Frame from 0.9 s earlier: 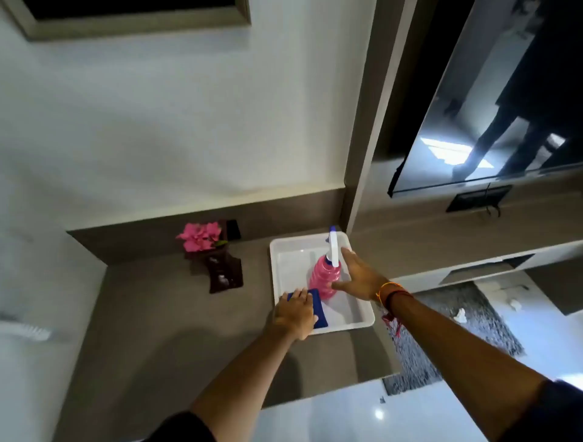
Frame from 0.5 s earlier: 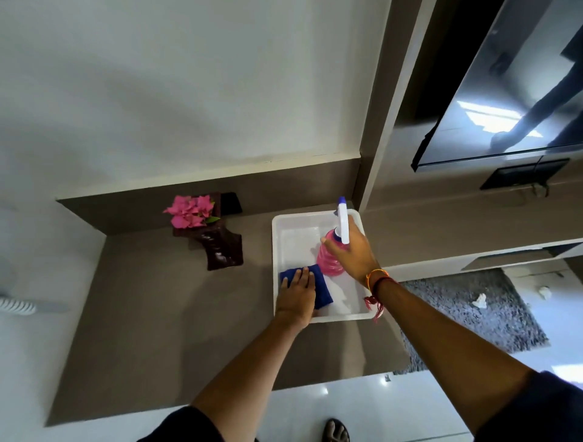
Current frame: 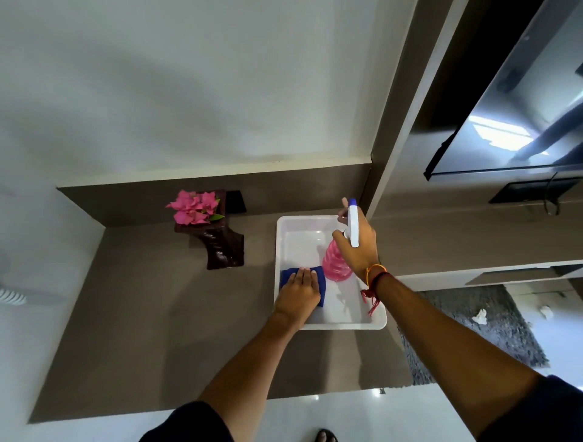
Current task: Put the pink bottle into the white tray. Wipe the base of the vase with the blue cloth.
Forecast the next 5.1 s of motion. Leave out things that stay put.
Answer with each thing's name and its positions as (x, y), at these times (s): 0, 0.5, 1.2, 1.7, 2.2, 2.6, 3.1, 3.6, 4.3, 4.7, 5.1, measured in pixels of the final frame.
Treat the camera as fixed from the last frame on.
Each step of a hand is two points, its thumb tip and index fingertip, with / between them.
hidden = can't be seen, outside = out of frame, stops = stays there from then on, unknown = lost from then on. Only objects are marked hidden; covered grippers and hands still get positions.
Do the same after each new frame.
pink spray bottle: (341, 253) (295, 280) (222, 367) (303, 289) (332, 263) (334, 270) stops
blue cloth: (303, 284) (230, 268) (154, 316) (219, 289) (250, 275) (237, 278) (180, 285) (178, 278) (176, 242) (219, 249) (209, 272)
left hand: (304, 300)/(308, 270) (222, 280)/(230, 247) (156, 330)/(154, 295) (215, 299)/(221, 265) (245, 289)/(252, 255) (230, 302)/(238, 260) (178, 298)/(177, 261) (175, 296)/(171, 280) (189, 250)/(172, 242) (243, 269)/(215, 254) (208, 281)/(206, 279)
right hand: (333, 231)/(341, 212) (271, 231)/(273, 225) (190, 309)/(183, 318) (288, 251)/(292, 237) (328, 232)/(339, 216) (318, 268)/(361, 277) (207, 229)/(210, 182) (204, 236)/(222, 197) (206, 237)/(220, 196) (207, 237)/(220, 204) (201, 237)/(219, 196)

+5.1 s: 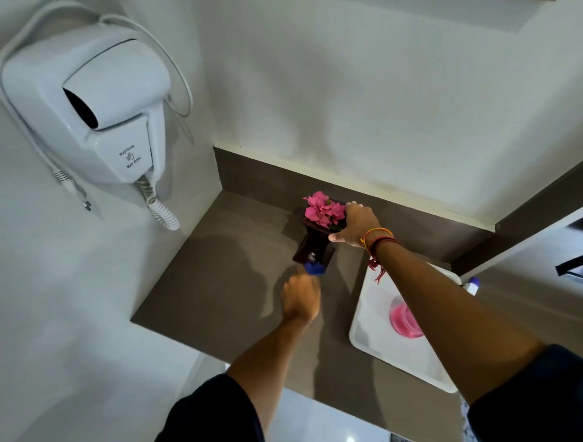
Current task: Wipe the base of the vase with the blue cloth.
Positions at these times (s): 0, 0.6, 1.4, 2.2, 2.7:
blue cloth: (313, 269) (317, 276) (307, 246) (309, 285) (331, 284)
left hand: (310, 276)/(306, 273) (332, 286)/(314, 265) (299, 259)/(295, 236) (332, 300)/(327, 281) (312, 294)/(332, 272)
right hand: (327, 239)/(350, 209) (328, 238)/(346, 215) (328, 238)/(347, 217) (329, 238)/(344, 217) (345, 250)/(365, 245)

